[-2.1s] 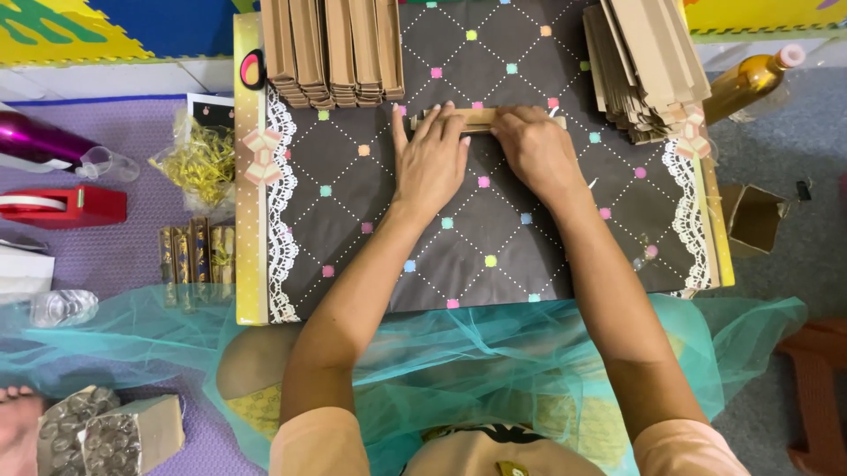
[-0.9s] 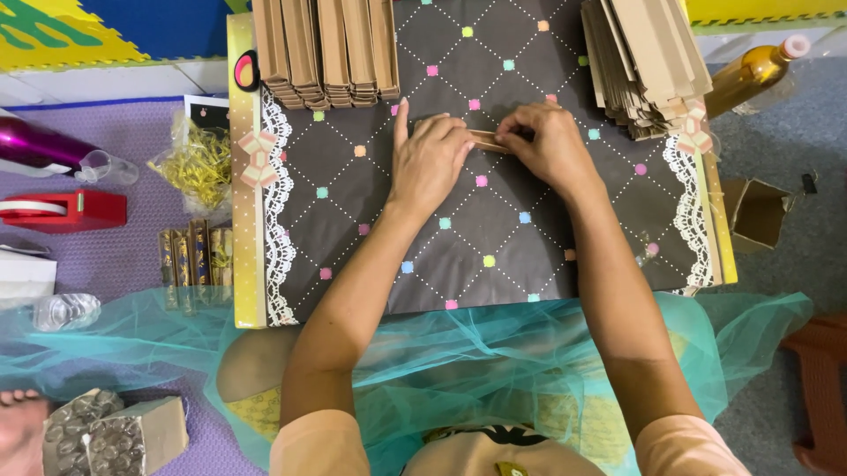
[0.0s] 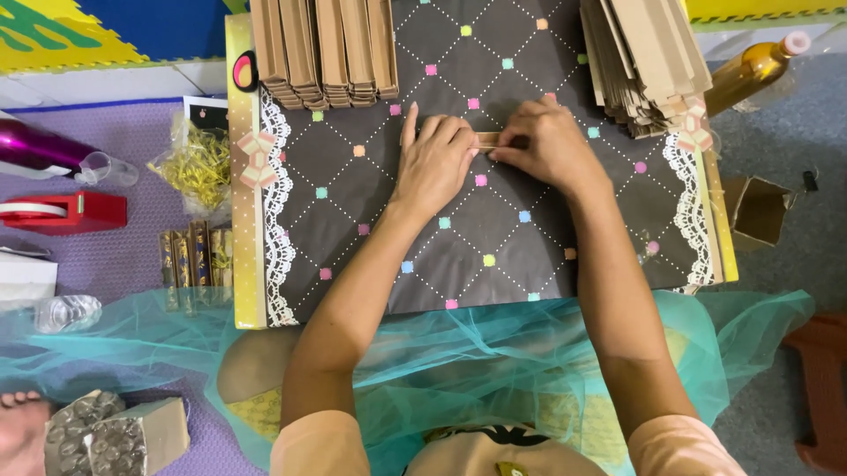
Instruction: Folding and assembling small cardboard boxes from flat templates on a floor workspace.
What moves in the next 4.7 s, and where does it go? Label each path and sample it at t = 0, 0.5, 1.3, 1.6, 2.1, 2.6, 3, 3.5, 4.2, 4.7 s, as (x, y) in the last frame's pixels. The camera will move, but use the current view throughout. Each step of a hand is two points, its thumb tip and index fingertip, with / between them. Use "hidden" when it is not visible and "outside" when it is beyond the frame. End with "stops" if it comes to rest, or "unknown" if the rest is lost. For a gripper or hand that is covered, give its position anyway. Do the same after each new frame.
narrow brown cardboard tray: (482, 140) (479, 140) (488, 143) (485, 143) (485, 135) (486, 139) (478, 135) (480, 143) (487, 173) (490, 190)
left hand: (473, 151)/(467, 148) (477, 152)/(474, 147) (471, 152)/(473, 147) (470, 153)/(483, 147) (456, 143)/(462, 135) (464, 148)/(469, 141) (461, 146)/(469, 138) (471, 156)/(474, 152) (482, 178)/(470, 110) (480, 180)/(483, 123)
right hand: (498, 156)/(506, 148) (494, 157)/(505, 148) (511, 150)/(510, 137) (499, 148)/(499, 140) (519, 141)/(518, 131) (526, 142)/(521, 132) (503, 135)/(503, 124) (490, 140)/(489, 133) (495, 154)/(500, 107) (494, 150)/(489, 134)

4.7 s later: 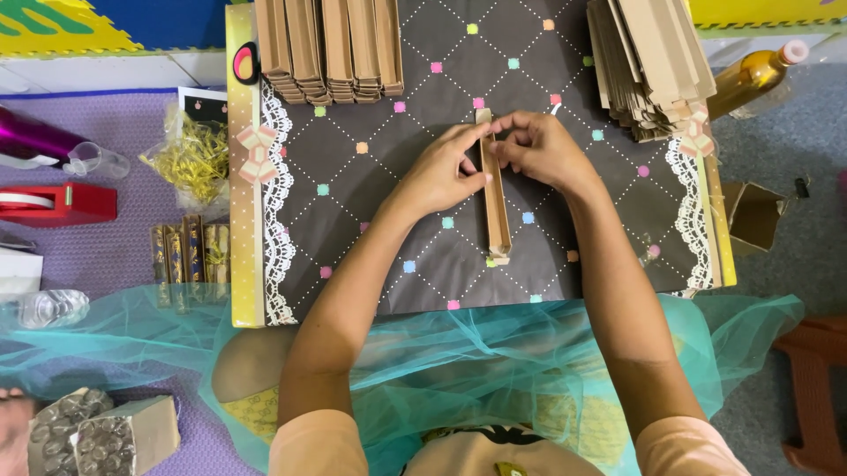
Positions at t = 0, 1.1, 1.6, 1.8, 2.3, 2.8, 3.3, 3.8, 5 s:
narrow brown cardboard tray: (494, 190) (495, 196) (498, 198) (498, 198) (498, 199) (498, 198) (490, 191) (508, 185) (488, 154)
left hand: (484, 180)/(488, 123) (486, 175)/(472, 111) (488, 179)/(488, 129) (489, 179)/(489, 129) (490, 178)/(490, 127) (489, 177)/(489, 125) (477, 164)/(486, 120) (459, 159)/(487, 117) (483, 179)/(478, 122)
right hand: (498, 150)/(493, 134) (498, 148)/(498, 120) (507, 138)/(497, 135) (497, 144)/(496, 138) (495, 146)/(496, 141) (498, 148)/(497, 143) (485, 158)/(503, 135) (489, 156)/(497, 136) (493, 151)/(502, 104)

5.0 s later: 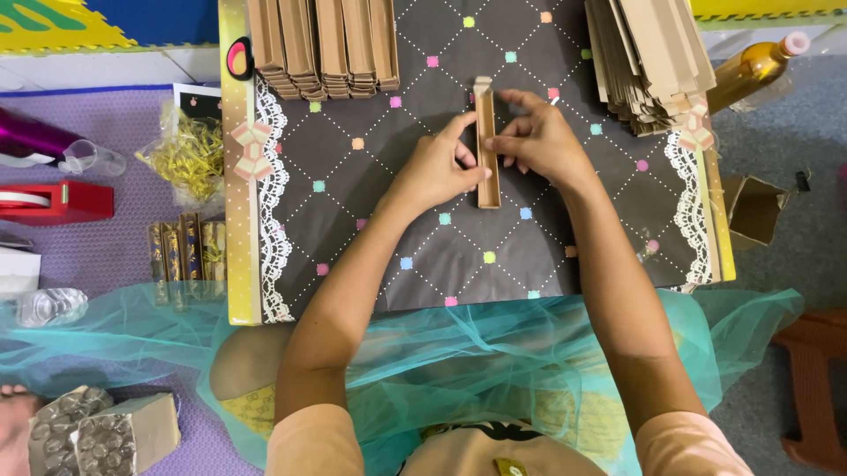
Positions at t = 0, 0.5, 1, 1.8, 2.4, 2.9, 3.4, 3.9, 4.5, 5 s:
narrow brown cardboard tray: (486, 149) (483, 171) (484, 180) (485, 190) (487, 190) (487, 190) (487, 189) (502, 187) (478, 134) (478, 126)
left hand: (480, 175)/(475, 117) (483, 182)/(473, 110) (480, 185)/(478, 128) (482, 195)/(482, 132) (481, 195)/(483, 132) (479, 195)/(484, 132) (479, 192)/(481, 129) (460, 156)/(470, 134) (454, 147)/(460, 138) (456, 139)/(458, 135)
right hand: (490, 146)/(499, 98) (489, 166)/(486, 118) (492, 144)/(488, 117) (492, 143)/(494, 134) (490, 141)/(493, 137) (497, 144)/(497, 139) (493, 140)/(491, 132) (475, 159)/(489, 128) (491, 150)/(492, 141) (494, 137)/(501, 131)

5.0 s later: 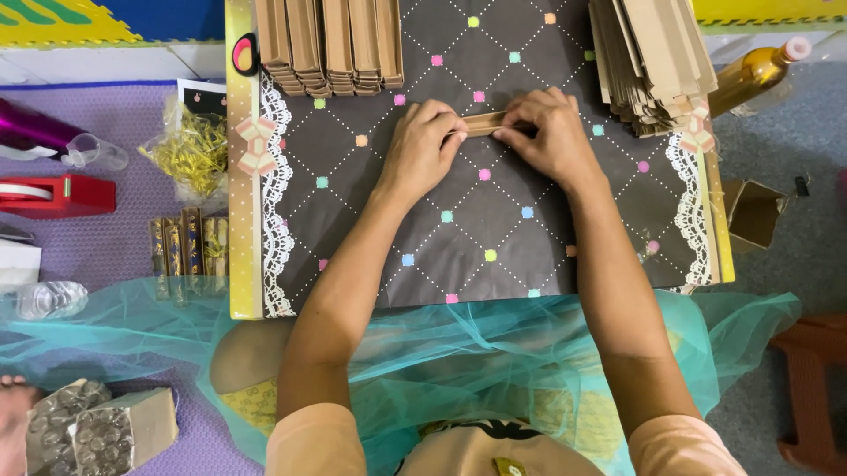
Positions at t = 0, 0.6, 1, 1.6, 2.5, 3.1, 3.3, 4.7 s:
narrow brown cardboard tray: (483, 124) (482, 124) (470, 130) (447, 125) (494, 114) (491, 118) stops
left hand: (461, 137)/(462, 133) (465, 137)/(464, 133) (470, 140)/(468, 139) (479, 153)/(478, 151) (481, 155)/(474, 142) (442, 136)/(452, 129) (441, 138)/(449, 119) (438, 133)/(426, 139)
right hand: (499, 135)/(505, 130) (507, 137)/(513, 131) (498, 144)/(508, 134) (494, 170)/(499, 160) (503, 143)/(497, 121) (531, 127)/(531, 117) stops

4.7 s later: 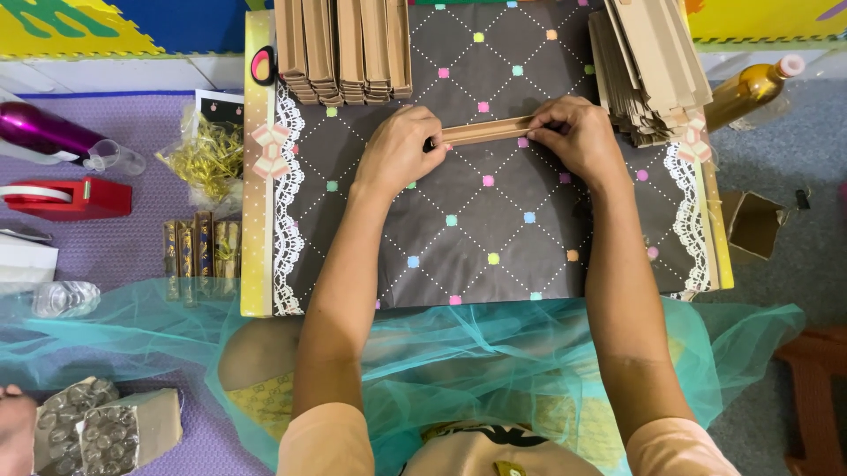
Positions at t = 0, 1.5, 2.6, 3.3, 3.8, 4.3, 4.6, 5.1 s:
narrow brown cardboard tray: (487, 131) (480, 148) (489, 127) (490, 102) (484, 79) (426, 32) (404, 28) (399, 35)
left hand: (441, 144)/(429, 148) (475, 156)/(468, 153) (449, 157)/(457, 139) (468, 158)/(466, 155) (464, 161)/(460, 150) (466, 153)/(462, 149) (468, 154)/(461, 148) (470, 155)/(478, 142)
right hand: (532, 138)/(533, 129) (484, 161)/(489, 152) (525, 139)/(524, 112) (481, 164)/(482, 144) (492, 139)/(491, 133) (446, 96)/(446, 89) (425, 82)/(421, 74) (539, 59)/(540, 51)

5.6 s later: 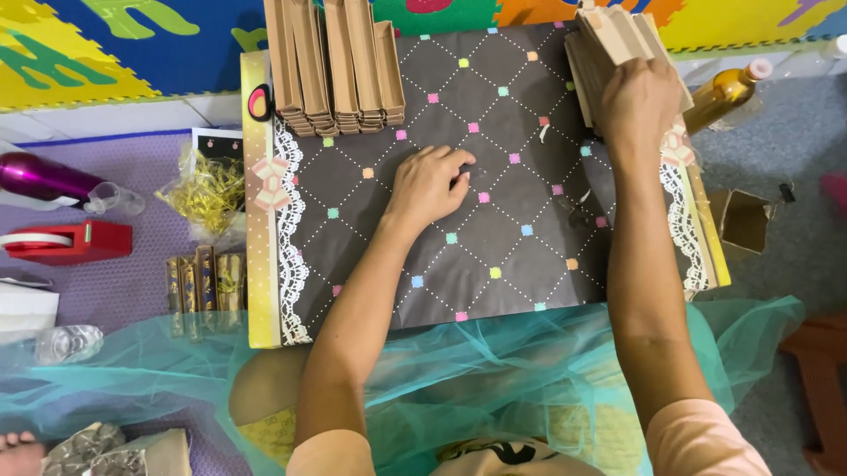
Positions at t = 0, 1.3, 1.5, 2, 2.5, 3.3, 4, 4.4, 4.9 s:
flat cardboard box template: (631, 56) (494, 116) (480, 129) (483, 140) (487, 138) (488, 138) (482, 132) (474, 139) (469, 140)
left hand: (460, 174)/(467, 162) (463, 152)/(469, 130) (457, 157)/(460, 136) (455, 167)/(455, 155) (458, 179)/(464, 150) (447, 172)/(424, 151) (490, 187)/(475, 150) (472, 170)/(467, 165) (459, 164)/(461, 159)
right hand: (627, 69)/(625, 76) (518, 127)/(515, 124) (497, 154)/(494, 148) (501, 158)/(503, 159) (503, 153)/(508, 152) (503, 154)/(509, 152) (490, 152)/(490, 145) (495, 144)/(489, 140) (479, 156)/(468, 138)

